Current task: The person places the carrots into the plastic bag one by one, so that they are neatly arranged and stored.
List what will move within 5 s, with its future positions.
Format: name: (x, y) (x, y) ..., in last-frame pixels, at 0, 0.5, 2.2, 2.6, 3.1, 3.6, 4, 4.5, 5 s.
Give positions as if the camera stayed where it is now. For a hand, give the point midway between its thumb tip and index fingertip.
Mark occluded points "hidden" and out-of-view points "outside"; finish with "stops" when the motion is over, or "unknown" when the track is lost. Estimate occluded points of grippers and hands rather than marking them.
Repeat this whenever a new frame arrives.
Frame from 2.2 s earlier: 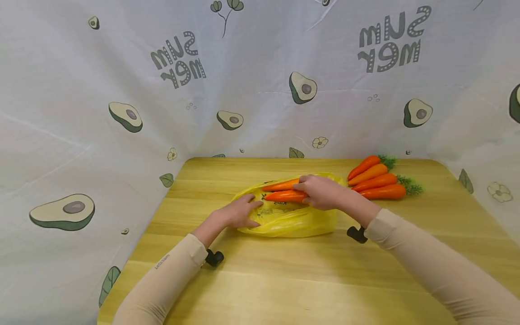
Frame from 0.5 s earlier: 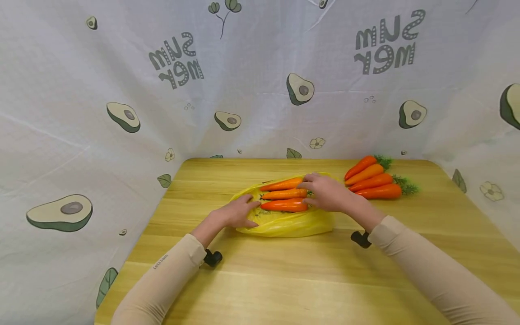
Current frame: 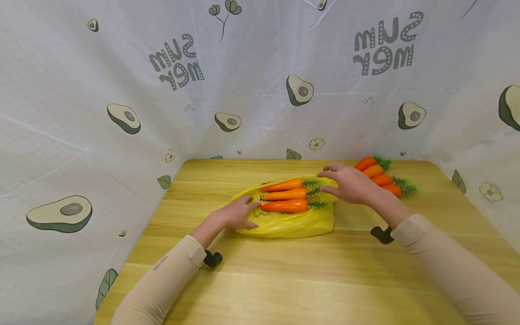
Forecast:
red-orange toy carrot: (389, 190) (389, 190) (377, 196) (377, 197) (377, 197) (371, 191) (360, 187) (341, 186) (332, 188)
right hand: (330, 185) (352, 180) (398, 196) (397, 197) (397, 198) (391, 194) (378, 191) (357, 191) (340, 193)

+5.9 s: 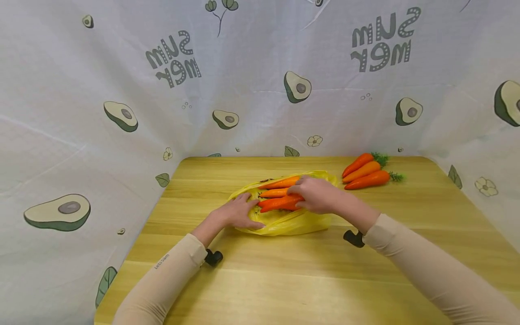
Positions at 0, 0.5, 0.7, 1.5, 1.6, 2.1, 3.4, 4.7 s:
red-orange toy carrot: (283, 203) (278, 210) (278, 210) (281, 213) (281, 213) (281, 213) (286, 214) (286, 214)
right hand: (302, 202) (295, 210) (297, 212) (302, 214) (303, 214) (305, 214) (316, 215) (355, 182)

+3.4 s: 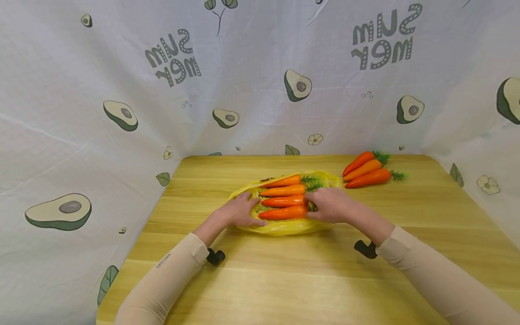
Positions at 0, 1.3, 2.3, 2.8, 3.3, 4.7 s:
red-orange toy carrot: (371, 179) hidden (367, 180) (368, 181) (368, 184) (355, 174)
right hand: (316, 214) (356, 181) (379, 179) (385, 181) (391, 182) (374, 177)

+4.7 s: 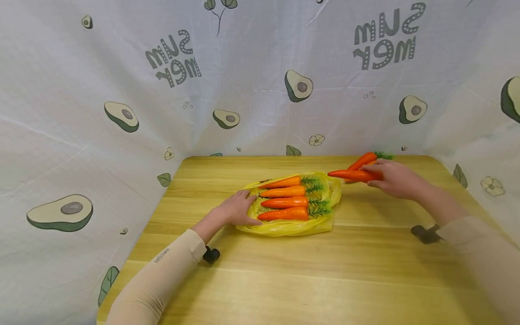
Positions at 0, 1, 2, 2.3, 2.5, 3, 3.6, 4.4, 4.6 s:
red-orange toy carrot: (356, 175) (308, 176) (284, 183) stops
right hand: (376, 178) (328, 178) (305, 184) (302, 182) (301, 182) (300, 181) (326, 164) (363, 167) (368, 169)

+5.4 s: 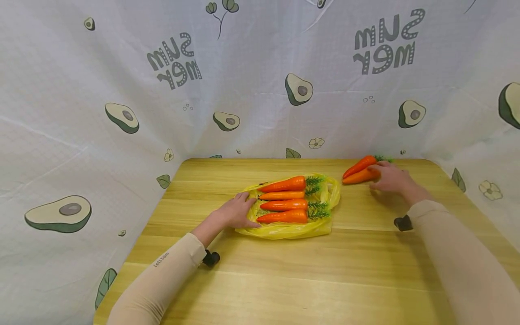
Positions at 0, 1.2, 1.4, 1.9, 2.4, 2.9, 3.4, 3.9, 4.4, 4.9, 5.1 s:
light orange toy carrot: (362, 176) (362, 182) (362, 182) (364, 179) (367, 171) (372, 164) (373, 156) (364, 156) (340, 167) (315, 179) (305, 183)
red-orange toy carrot: (360, 165) (361, 170) (361, 171) (361, 170) (352, 172) (366, 172) stops
right hand: (381, 177) (387, 180) (389, 181) (391, 180) (392, 175) (393, 169) (394, 163) (385, 161) (361, 170) (337, 181) (329, 184)

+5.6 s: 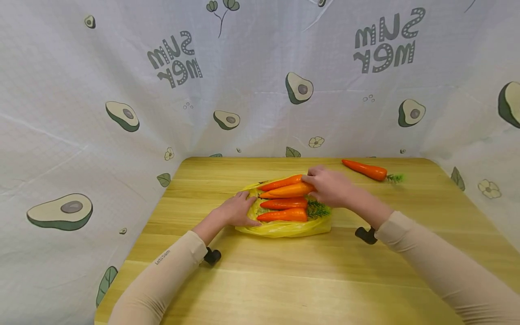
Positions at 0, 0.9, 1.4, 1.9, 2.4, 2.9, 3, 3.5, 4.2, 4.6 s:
red-orange toy carrot: (367, 170) (367, 170) (367, 170) (367, 170) (367, 170) (359, 166) (358, 166) (357, 166) (361, 169) (358, 165)
right hand: (315, 189) (305, 194) (315, 183) (347, 169) (367, 167) (376, 168) (377, 168) (381, 172) (387, 174) (383, 171)

